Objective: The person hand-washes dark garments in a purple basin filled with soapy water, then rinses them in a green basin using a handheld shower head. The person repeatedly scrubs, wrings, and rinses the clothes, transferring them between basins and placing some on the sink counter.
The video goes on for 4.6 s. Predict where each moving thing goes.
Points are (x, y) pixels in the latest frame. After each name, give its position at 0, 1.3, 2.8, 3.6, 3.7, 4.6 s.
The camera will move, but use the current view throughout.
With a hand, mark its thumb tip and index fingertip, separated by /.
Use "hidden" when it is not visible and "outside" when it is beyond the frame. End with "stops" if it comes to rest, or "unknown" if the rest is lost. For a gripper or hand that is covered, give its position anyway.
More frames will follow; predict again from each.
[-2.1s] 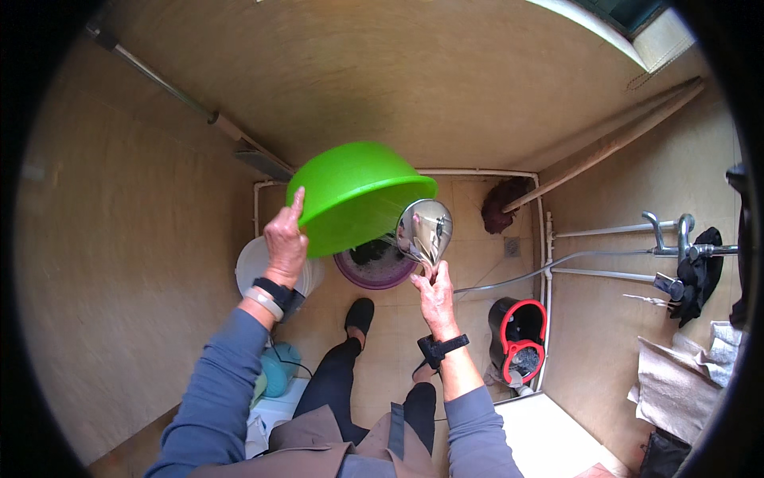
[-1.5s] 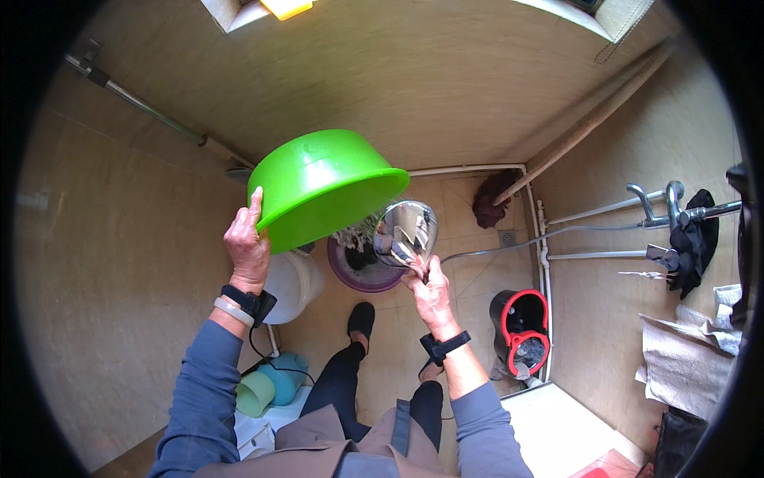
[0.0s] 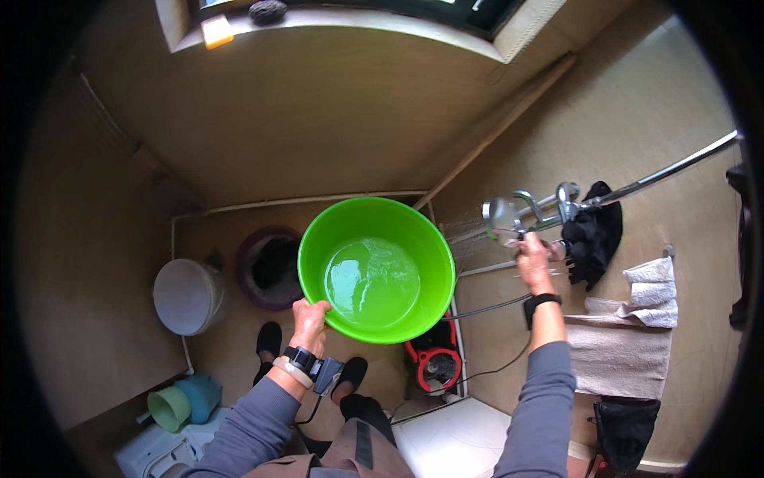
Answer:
green plastic basin: (376, 270) (211, 218) (277, 283) (279, 312) (290, 320) (348, 319)
chrome handheld shower head: (506, 226) (269, 299) (530, 311) (473, 355) (465, 365) (447, 377)
left hand: (329, 304)/(330, 295) (169, 220)/(172, 196) (225, 311)/(226, 298) (230, 340)/(227, 327) (239, 346)/(236, 334) (318, 335)/(316, 330)
right hand: (521, 251)/(521, 243) (284, 332)/(291, 321) (519, 346)/(537, 327) (461, 371)/(467, 367) (453, 377)/(457, 377) (450, 388)/(455, 369)

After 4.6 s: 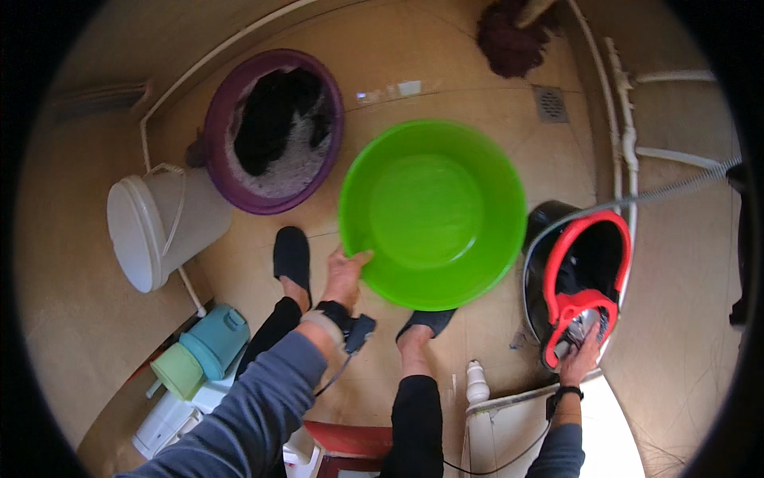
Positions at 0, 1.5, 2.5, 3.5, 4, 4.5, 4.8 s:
green plastic basin: (431, 214) (485, 110) stops
purple plastic basin: (273, 131) (321, 198) stops
wet black garment: (275, 117) (275, 117) (310, 196) (268, 202) (312, 202) (258, 185) (207, 198)
left hand: (370, 251)/(368, 238) (365, 296)/(362, 264) (298, 260)/(304, 248) (307, 245)/(311, 229) (295, 241)/(302, 237) (290, 240)/(305, 241) (276, 234)/(300, 228)
right hand: (578, 349)/(597, 323) (464, 189)/(462, 184) (361, 210)/(346, 193) (358, 216)/(359, 197) (358, 242)/(334, 207) (334, 235)/(312, 218) (301, 314)/(268, 299)

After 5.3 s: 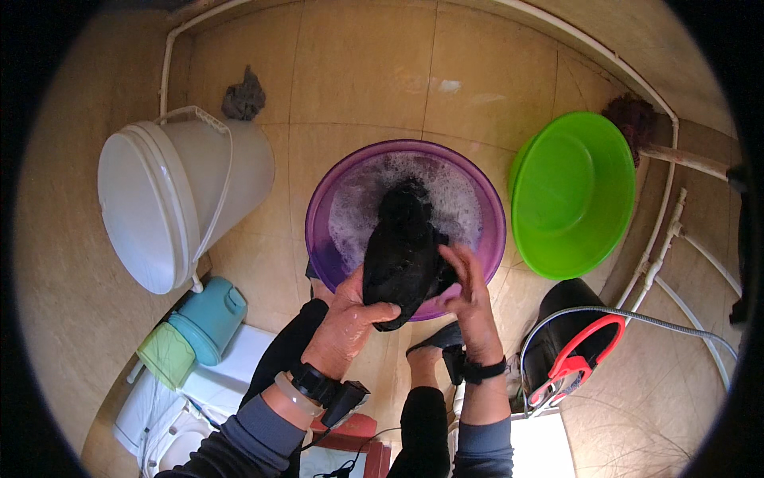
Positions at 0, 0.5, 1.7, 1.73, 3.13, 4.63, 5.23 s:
wet black garment: (403, 253) (394, 276) (420, 314) (416, 317) (402, 231) (425, 247) (395, 223)
left hand: (397, 313)/(395, 256) (358, 286)/(384, 277) (404, 323)/(416, 314) (404, 324)/(417, 315) (352, 282)/(362, 263) (375, 280)/(370, 257) (342, 276)/(337, 264)
right hand: (439, 299)/(447, 254) (387, 373)/(396, 359) (451, 372)/(461, 329) (439, 385)/(448, 343) (425, 298)/(405, 265) (453, 262)/(472, 234) (414, 240)/(407, 216)

